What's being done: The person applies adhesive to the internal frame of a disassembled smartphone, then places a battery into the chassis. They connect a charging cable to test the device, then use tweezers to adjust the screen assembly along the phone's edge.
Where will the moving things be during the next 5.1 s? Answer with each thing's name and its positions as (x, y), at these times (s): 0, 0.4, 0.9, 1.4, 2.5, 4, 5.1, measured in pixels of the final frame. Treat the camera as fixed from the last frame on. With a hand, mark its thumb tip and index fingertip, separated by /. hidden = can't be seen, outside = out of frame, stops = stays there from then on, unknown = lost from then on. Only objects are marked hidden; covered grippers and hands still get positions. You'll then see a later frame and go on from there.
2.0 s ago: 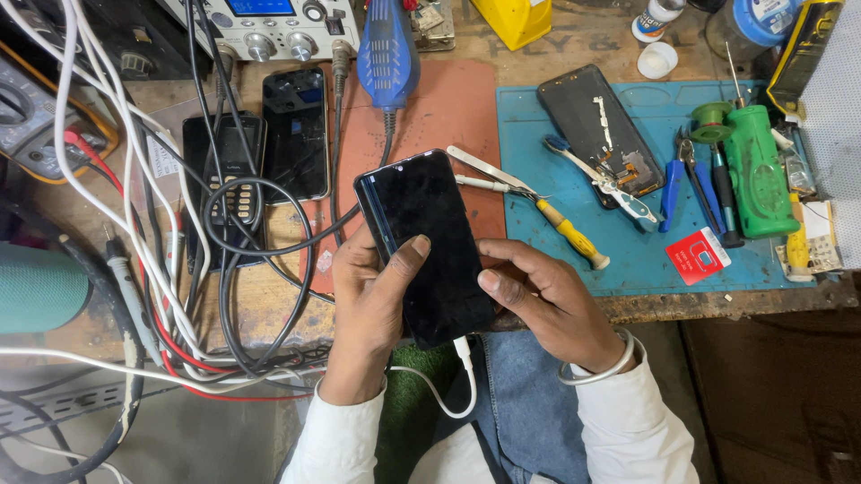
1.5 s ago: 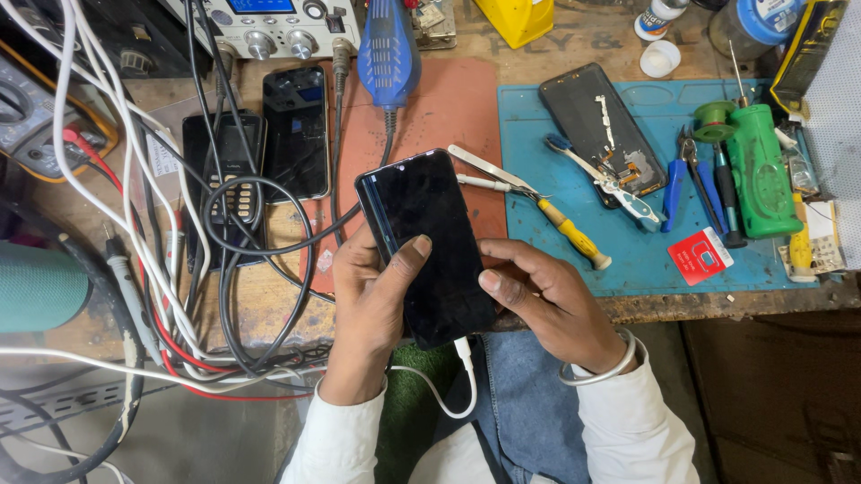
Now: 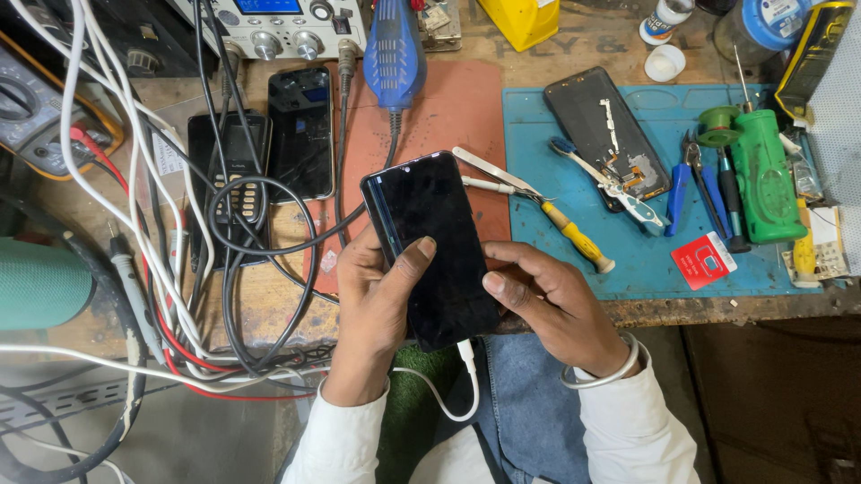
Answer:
right hand: (495, 283)/(483, 253) (495, 284)/(483, 252) (495, 285)/(484, 253) (497, 284)/(483, 254) (497, 284)/(485, 252) (497, 282)/(485, 252) (512, 267)/(485, 250)

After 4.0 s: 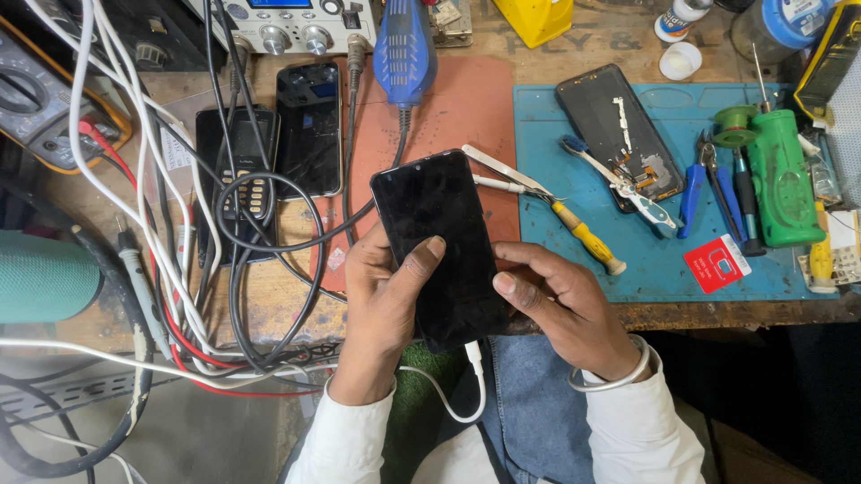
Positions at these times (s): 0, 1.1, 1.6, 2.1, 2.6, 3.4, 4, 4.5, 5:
black smartphone with white charging cable: (439, 249) (431, 251) (436, 250) (400, 271) (385, 288) (444, 255) (394, 306) (391, 313) (396, 305)
curved metal tweezers: (509, 171) (509, 171) (507, 168) (494, 161) (493, 153) (648, 169) (539, 291) (538, 293) (538, 282)
left hand: (437, 245)/(443, 226) (422, 247)/(431, 228) (430, 247)/(438, 227) (385, 263)/(397, 219) (362, 279)/(372, 219) (437, 254)/(445, 232) (372, 291)/(398, 254) (372, 296)/(398, 260) (379, 288)/(405, 250)
right hand: (504, 283)/(491, 253) (520, 268)/(492, 250) (532, 176)/(528, 155) (507, 170)/(513, 166) (506, 162)/(508, 153) (601, 169)/(598, 163) (474, 311)/(508, 282) (471, 313)/(505, 290) (477, 302)/(507, 280)

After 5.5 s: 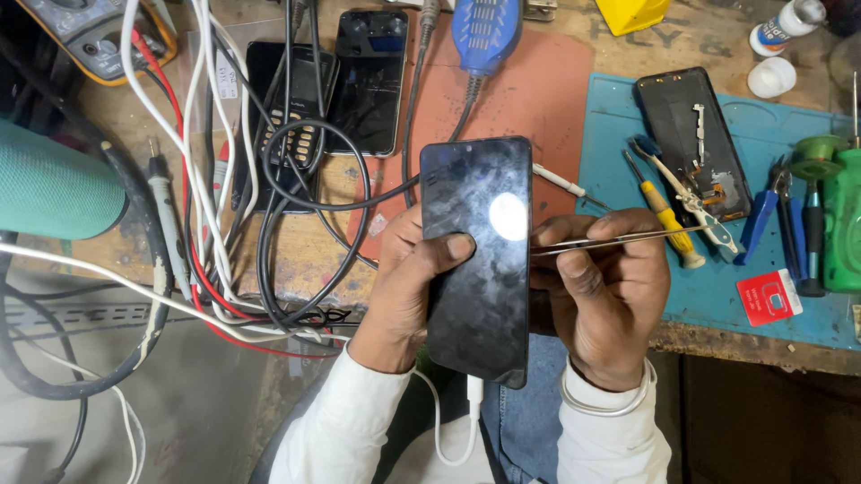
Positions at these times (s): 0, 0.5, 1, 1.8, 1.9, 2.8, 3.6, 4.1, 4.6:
black smartphone with white charging cable: (476, 258) (481, 255) (473, 254) (469, 260) (467, 260) (440, 270) (450, 263) (472, 247) (471, 259)
curved metal tweezers: (613, 241) (616, 234) (612, 233) (623, 246) (622, 246) (611, 273) (608, 256) (650, 259) (648, 307)
left hand: (462, 242)/(483, 215) (469, 240)/(495, 205) (462, 236)/(481, 208) (455, 244)/(479, 214) (454, 243)/(478, 214) (431, 241)/(460, 208) (439, 238)/(466, 209) (463, 245)/(474, 216) (471, 268)/(476, 235)
right hand: (571, 257)/(597, 237) (577, 250)/(597, 232) (568, 250)/(590, 226) (561, 260)/(594, 240) (557, 259)/(593, 242) (535, 277)/(571, 257) (542, 264)/(574, 252) (581, 275)/(604, 266) (516, 320)/(595, 305)

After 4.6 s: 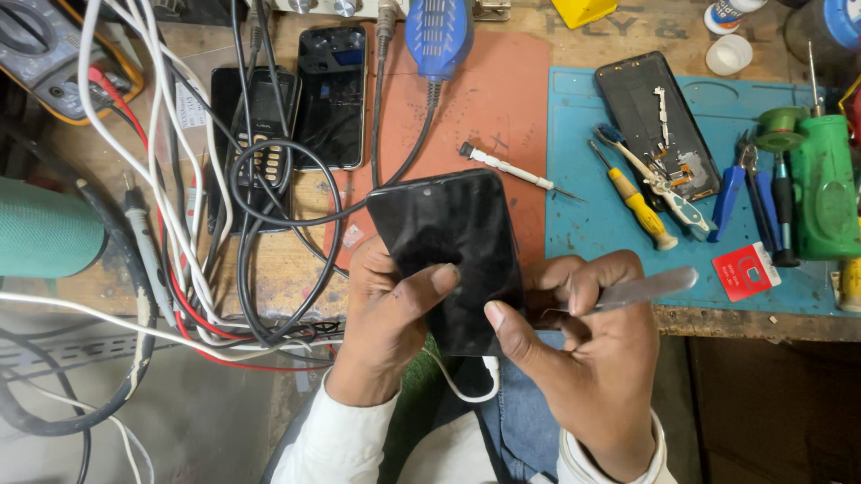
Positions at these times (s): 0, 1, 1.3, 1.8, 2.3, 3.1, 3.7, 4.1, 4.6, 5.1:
black smartphone with white charging cable: (451, 262) (380, 357) (435, 294) (432, 373) (453, 407) (427, 318) (442, 313) (445, 316) (453, 310) (454, 307)
curved metal tweezers: (626, 294) (652, 298) (661, 299) (597, 342) (508, 317) (633, 280) (579, 296) (587, 295) (604, 285) (595, 277)
left hand: (451, 272)/(455, 238) (344, 355)/(385, 339) (402, 262)/(414, 261) (408, 347)/(439, 360) (444, 350)/(459, 384) (370, 280)/(407, 279) (400, 271)/(429, 273) (415, 274)/(434, 283) (440, 261)/(451, 260) (440, 258)/(451, 258)
right hand: (500, 318)/(574, 297) (403, 414)/(463, 448) (601, 300)/(591, 303) (510, 331)/(519, 279) (458, 373)/(413, 344) (669, 287)/(572, 290) (522, 320)/(524, 297) (523, 320)/(533, 298) (536, 311)/(542, 281) (535, 303)/(539, 280)

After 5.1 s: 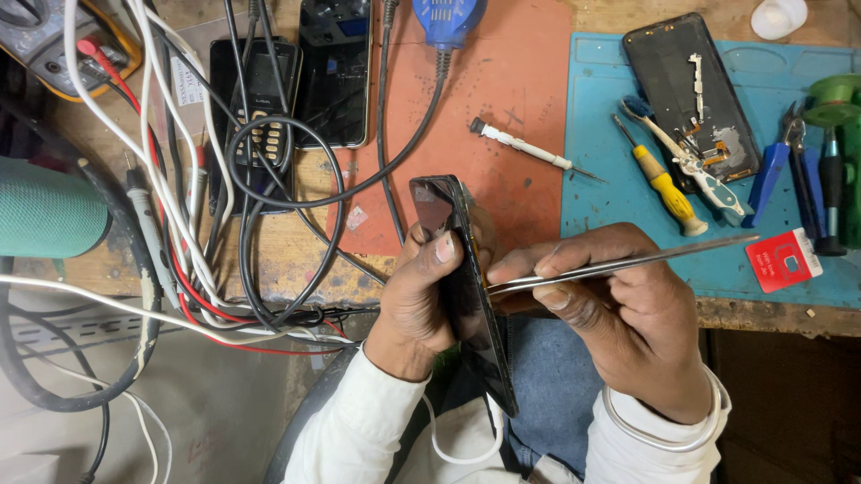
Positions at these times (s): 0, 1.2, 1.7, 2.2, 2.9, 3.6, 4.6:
left hand: (450, 241)/(462, 241) (467, 233)/(477, 234) (463, 229)/(476, 235) (463, 231)/(476, 232) (464, 232)/(477, 238) (464, 235)/(477, 241) (458, 238)/(475, 246)
right hand: (551, 291)/(557, 265) (562, 287)/(568, 256) (556, 282)/(568, 258) (556, 284)/(568, 257) (556, 283)/(569, 260) (558, 285)/(568, 262) (590, 284)/(585, 254)

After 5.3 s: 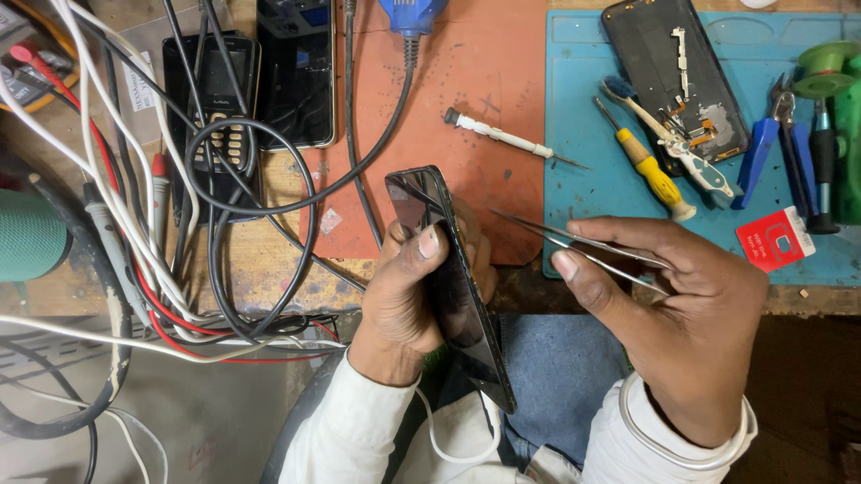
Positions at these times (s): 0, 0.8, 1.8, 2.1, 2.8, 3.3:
black smartphone with white charging cable: (451, 286) (449, 287) (449, 288) (451, 288) (465, 253) (470, 238)
curved metal tweezers: (585, 247) (593, 271) (594, 271) (593, 269) (574, 212) (579, 194)
left hand: (431, 239)/(456, 240) (429, 242)/(451, 245) (431, 242)/(449, 251) (435, 243)/(452, 249) (462, 200)/(469, 183) (471, 178)/(483, 171)
right hand: (569, 263)/(587, 227) (534, 279)/(541, 260) (516, 283)/(543, 263) (516, 282)/(543, 268) (532, 226)/(551, 211) (540, 204)/(550, 192)

